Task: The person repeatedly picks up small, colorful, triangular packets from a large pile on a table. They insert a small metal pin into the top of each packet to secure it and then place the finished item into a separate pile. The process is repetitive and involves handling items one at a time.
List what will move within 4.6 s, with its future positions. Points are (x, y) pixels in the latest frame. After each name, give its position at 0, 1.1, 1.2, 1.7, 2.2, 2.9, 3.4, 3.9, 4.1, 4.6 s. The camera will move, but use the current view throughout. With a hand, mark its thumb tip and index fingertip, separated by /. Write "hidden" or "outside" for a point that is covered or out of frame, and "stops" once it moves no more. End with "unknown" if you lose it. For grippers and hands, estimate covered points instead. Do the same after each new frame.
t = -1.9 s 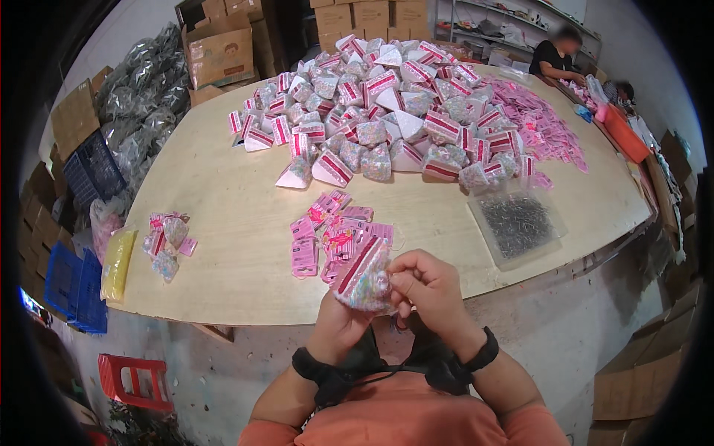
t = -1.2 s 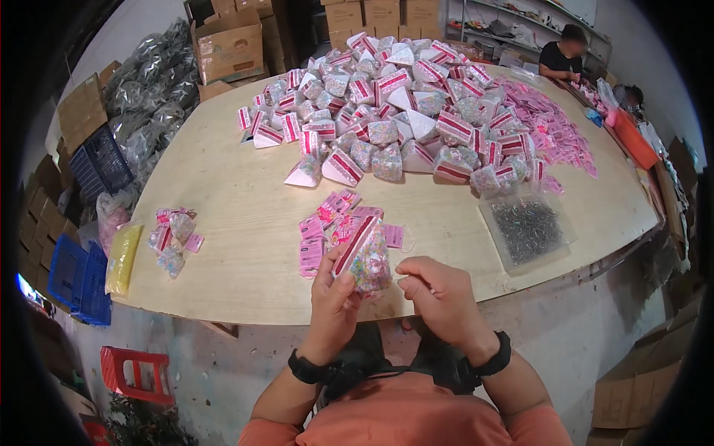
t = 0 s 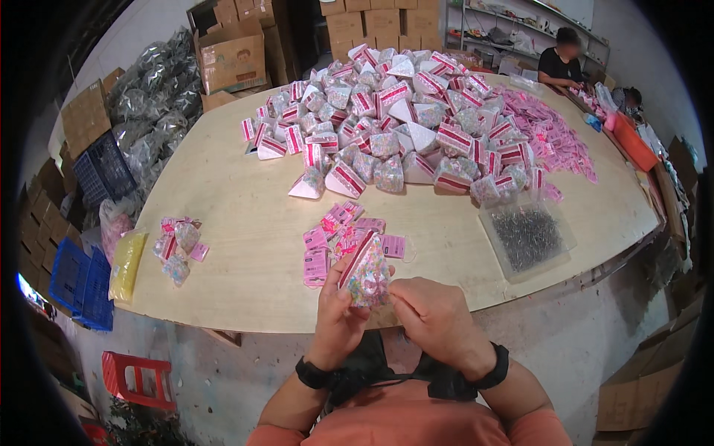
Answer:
glittery triangular cake-slice packet: (365, 270) (363, 272) (364, 272) (369, 272) (370, 271) (290, 262) (192, 247) stops
pink card tag with key ring: hidden hidden hidden hidden hidden (328, 269) (209, 229) stops
left hand: (349, 289)/(358, 255) (361, 299)/(349, 257) (363, 300)/(350, 256) (374, 301)/(351, 258) (378, 301)/(355, 256) (269, 263)/(282, 254) (264, 267)/(250, 253) (326, 265)/(306, 243) (318, 256)/(298, 236) (293, 236)/(296, 224)
right hand: (396, 299)/(394, 294) (397, 301)/(399, 301) (398, 301)/(399, 302) (397, 301)/(401, 300) (394, 298)/(400, 290) (414, 289)/(413, 290) (518, 241)/(517, 241) (528, 244)/(529, 237) (537, 231)/(535, 221) (539, 227)/(537, 223)

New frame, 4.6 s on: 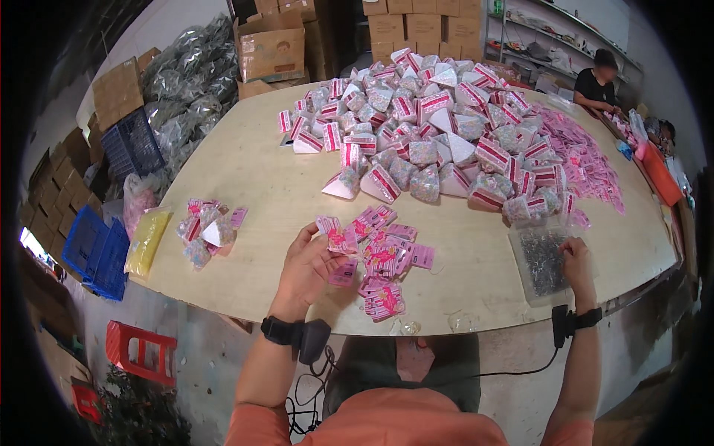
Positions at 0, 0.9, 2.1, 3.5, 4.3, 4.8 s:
glittery triangular cake-slice packet: (341, 185) (341, 185) (341, 185) (341, 185) (342, 187) (322, 177)
pink card tag with key ring: (337, 235) (430, 282) (456, 332) hidden (478, 324) (476, 326)
small metal pin: hidden (449, 274) hidden hidden hidden (453, 297)
left hand: (325, 235)/(329, 223) (422, 305)/(409, 253) (424, 294)/(432, 270) (409, 285)/(408, 298) (345, 162)/(324, 174) (318, 178)/(321, 173)
right hand: (564, 253)/(563, 248) (460, 273)/(459, 273) (436, 294)/(430, 301) (417, 301)/(420, 297) (461, 284)/(456, 286) (459, 289)/(454, 288)

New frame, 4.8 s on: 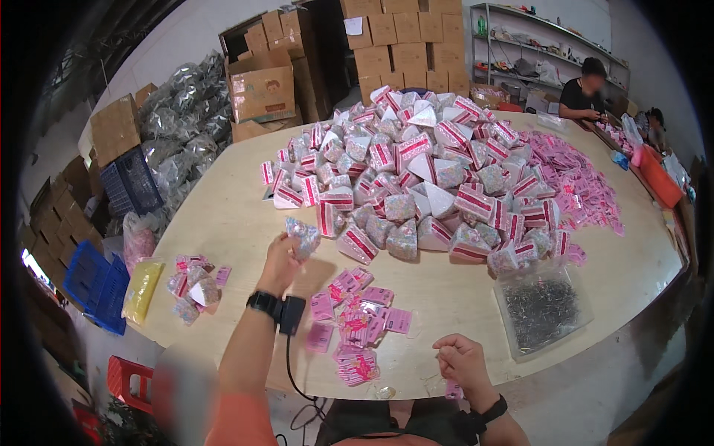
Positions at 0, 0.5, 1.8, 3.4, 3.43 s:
glittery triangular cake-slice packet: (301, 236) (356, 325) (369, 352) (245, 296) (243, 289)
pink card tag with key ring: (454, 389) hidden hidden (264, 283) (264, 283)
small metal pin: (435, 356) (406, 365) (395, 373) hidden hidden
left hand: (297, 239)/(302, 231) (359, 356)/(343, 299) (383, 370)/(336, 313) (250, 301)/(246, 290) (238, 297)/(234, 287)
right hand: (441, 348)/(436, 347) (408, 371)/(407, 357) (401, 383)/(398, 377) (482, 333)/(481, 329) (496, 327)/(494, 325)

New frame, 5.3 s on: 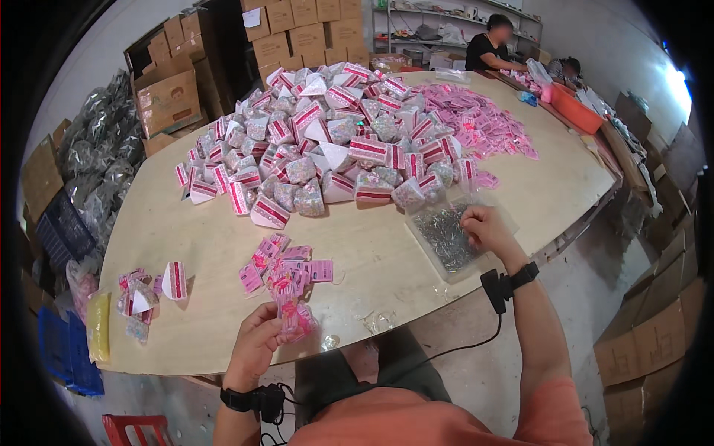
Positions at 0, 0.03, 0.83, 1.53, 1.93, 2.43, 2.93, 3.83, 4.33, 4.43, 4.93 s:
pink card tag with key ring: (290, 312) (290, 312) (334, 305) (354, 318) (362, 327) (377, 342) (379, 342) (381, 344) (377, 343) (365, 351) (374, 343)
small metal pin: hidden hidden (355, 289) (339, 295) hidden hidden hidden hidden (327, 325) (328, 322) (333, 307)
left hand: (280, 321)/(285, 306) (281, 321)/(287, 306) (336, 326)/(329, 302) (334, 300)/(331, 296) (327, 297)/(324, 299) (341, 331)/(349, 297) (330, 322)/(321, 320) (336, 342)/(341, 298) (321, 326)/(315, 322) (324, 321)/(317, 320) (320, 304)/(319, 316)
right hand: (465, 225)/(463, 228) (465, 222)/(463, 225) (363, 286)/(366, 285) (348, 291)/(351, 288) (344, 291)/(339, 296) (338, 316)/(338, 323) (330, 322)/(325, 310) (330, 322)/(334, 330) (329, 323)/(334, 328) (328, 324)/(330, 324) (334, 319)/(334, 309)

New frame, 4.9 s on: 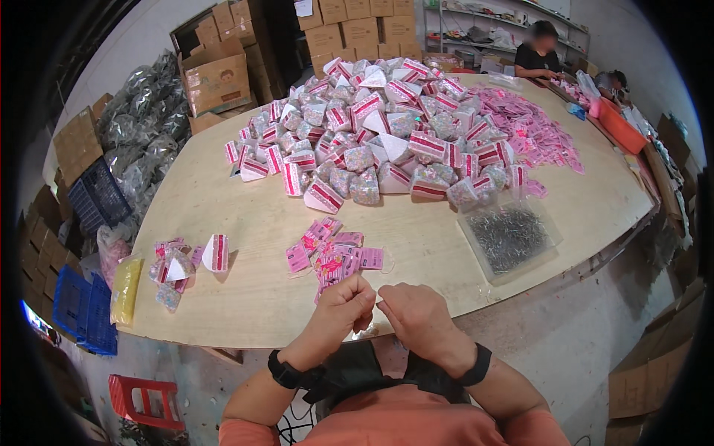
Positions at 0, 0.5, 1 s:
small metal pin: (384, 294) (391, 281) hidden
left hand: (372, 290)/(368, 301) (386, 290)/(385, 262) (389, 313)/(393, 276)
right hand: (383, 307)/(384, 297) (406, 277)/(395, 278) (394, 289)/(388, 275)

